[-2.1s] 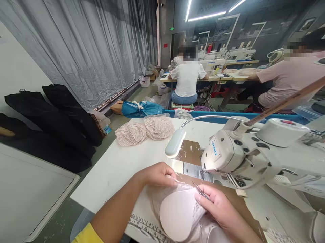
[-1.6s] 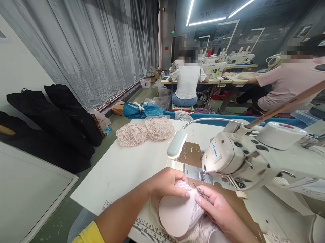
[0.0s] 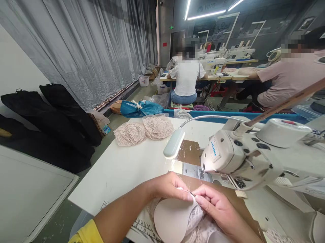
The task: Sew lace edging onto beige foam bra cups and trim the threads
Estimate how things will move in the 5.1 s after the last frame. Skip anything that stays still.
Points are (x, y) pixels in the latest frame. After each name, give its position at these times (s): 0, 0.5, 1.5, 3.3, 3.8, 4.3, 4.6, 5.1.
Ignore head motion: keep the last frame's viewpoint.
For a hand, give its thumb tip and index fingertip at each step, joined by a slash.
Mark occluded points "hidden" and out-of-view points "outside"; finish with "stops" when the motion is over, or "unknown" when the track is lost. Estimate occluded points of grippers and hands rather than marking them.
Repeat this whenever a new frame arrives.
dark metal thread snips: (193, 194) (195, 192) (200, 198) hidden (186, 187) (253, 221) outside outside
beige foam bra cup with lace: (174, 219) (177, 219) (177, 220) (177, 205) (139, 190) (128, 134) (127, 133) hidden
beige foam bra cup with lace: (217, 237) (217, 237) (217, 237) (222, 234) (175, 203) (157, 127) (157, 127) hidden
left hand: (194, 201)/(181, 201) (192, 198)/(191, 198) (191, 203)/(191, 197) (168, 199)/(170, 201) (132, 178)/(139, 176) (134, 137)/(136, 130) (138, 155)/(140, 144) outside
right hand: (195, 195)/(192, 201) (199, 191)/(195, 195) (192, 198)/(190, 194) outside (182, 183)/(181, 192) (157, 148)/(156, 144) (284, 231)/(282, 223) unknown

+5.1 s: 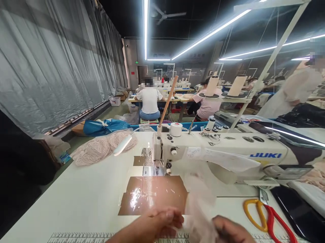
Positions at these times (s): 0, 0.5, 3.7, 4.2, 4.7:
dark metal thread snips: (205, 200) (204, 209) (195, 201) stops
beige foam bra cup with lace: hidden (123, 206) (68, 214) stops
left hand: (170, 211)/(182, 220) (101, 222)/(111, 233) outside outside/(141, 214) (129, 214)/(135, 213)

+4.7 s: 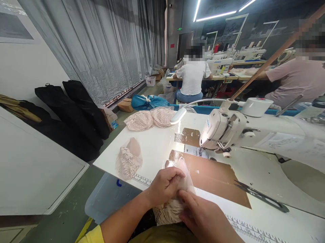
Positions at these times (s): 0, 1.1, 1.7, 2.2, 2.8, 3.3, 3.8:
beige foam bra cup with lace: (175, 196) (188, 210) (190, 209) (200, 201) (192, 191) (187, 205) (187, 206)
left hand: (179, 176)/(184, 178) (186, 211)/(178, 207) (189, 223)/(177, 212) (165, 175)/(192, 180) (198, 218)/(200, 191) (183, 215)/(185, 178) (185, 207)/(187, 203)

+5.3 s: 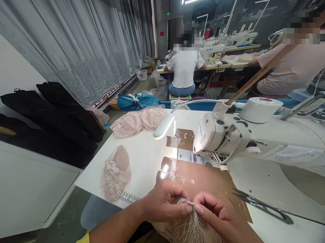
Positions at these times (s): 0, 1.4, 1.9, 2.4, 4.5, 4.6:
beige foam bra cup with lace: (187, 224) (175, 165) (177, 169) (176, 159) (130, 164) (130, 164)
beige foam bra cup with lace: (116, 173) (116, 173) (116, 173) (116, 173) (186, 228) (199, 235)
left hand: (194, 212)/(188, 208) (195, 177)/(191, 182) (195, 171)/(198, 172) (194, 165)/(196, 166) (171, 198)/(172, 203) (175, 191)/(177, 186)
right hand: (193, 202)/(202, 217) (207, 176)/(197, 180) (213, 178)/(195, 167) (211, 175)/(195, 165) (199, 208)/(187, 202) (212, 214)/(196, 205)

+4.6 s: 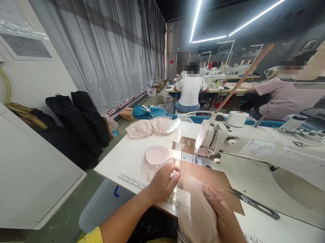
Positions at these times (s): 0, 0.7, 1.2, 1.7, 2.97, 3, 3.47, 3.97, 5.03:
beige foam bra cup with lace: (197, 213) (194, 209) (188, 209) (180, 202) (187, 210) (187, 210) (191, 208) (199, 207) (188, 207)
left hand: (180, 175)/(181, 174) (174, 188)/(179, 187) (177, 204)/(182, 175) (183, 186)/(184, 184) (186, 202)/(184, 200) (186, 202)/(184, 200) (186, 203)/(185, 200) (174, 200)/(175, 199) (191, 207)/(189, 201)

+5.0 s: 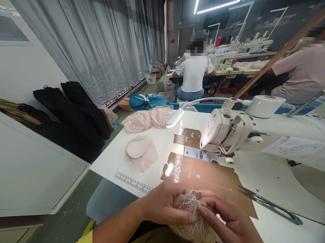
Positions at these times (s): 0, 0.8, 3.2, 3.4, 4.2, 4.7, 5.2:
beige foam bra cup with lace: (192, 216) (199, 203) (182, 165) (182, 162) (182, 155) (180, 154) (193, 187)
left hand: (197, 222)/(194, 211) (204, 191)/(191, 193) unknown

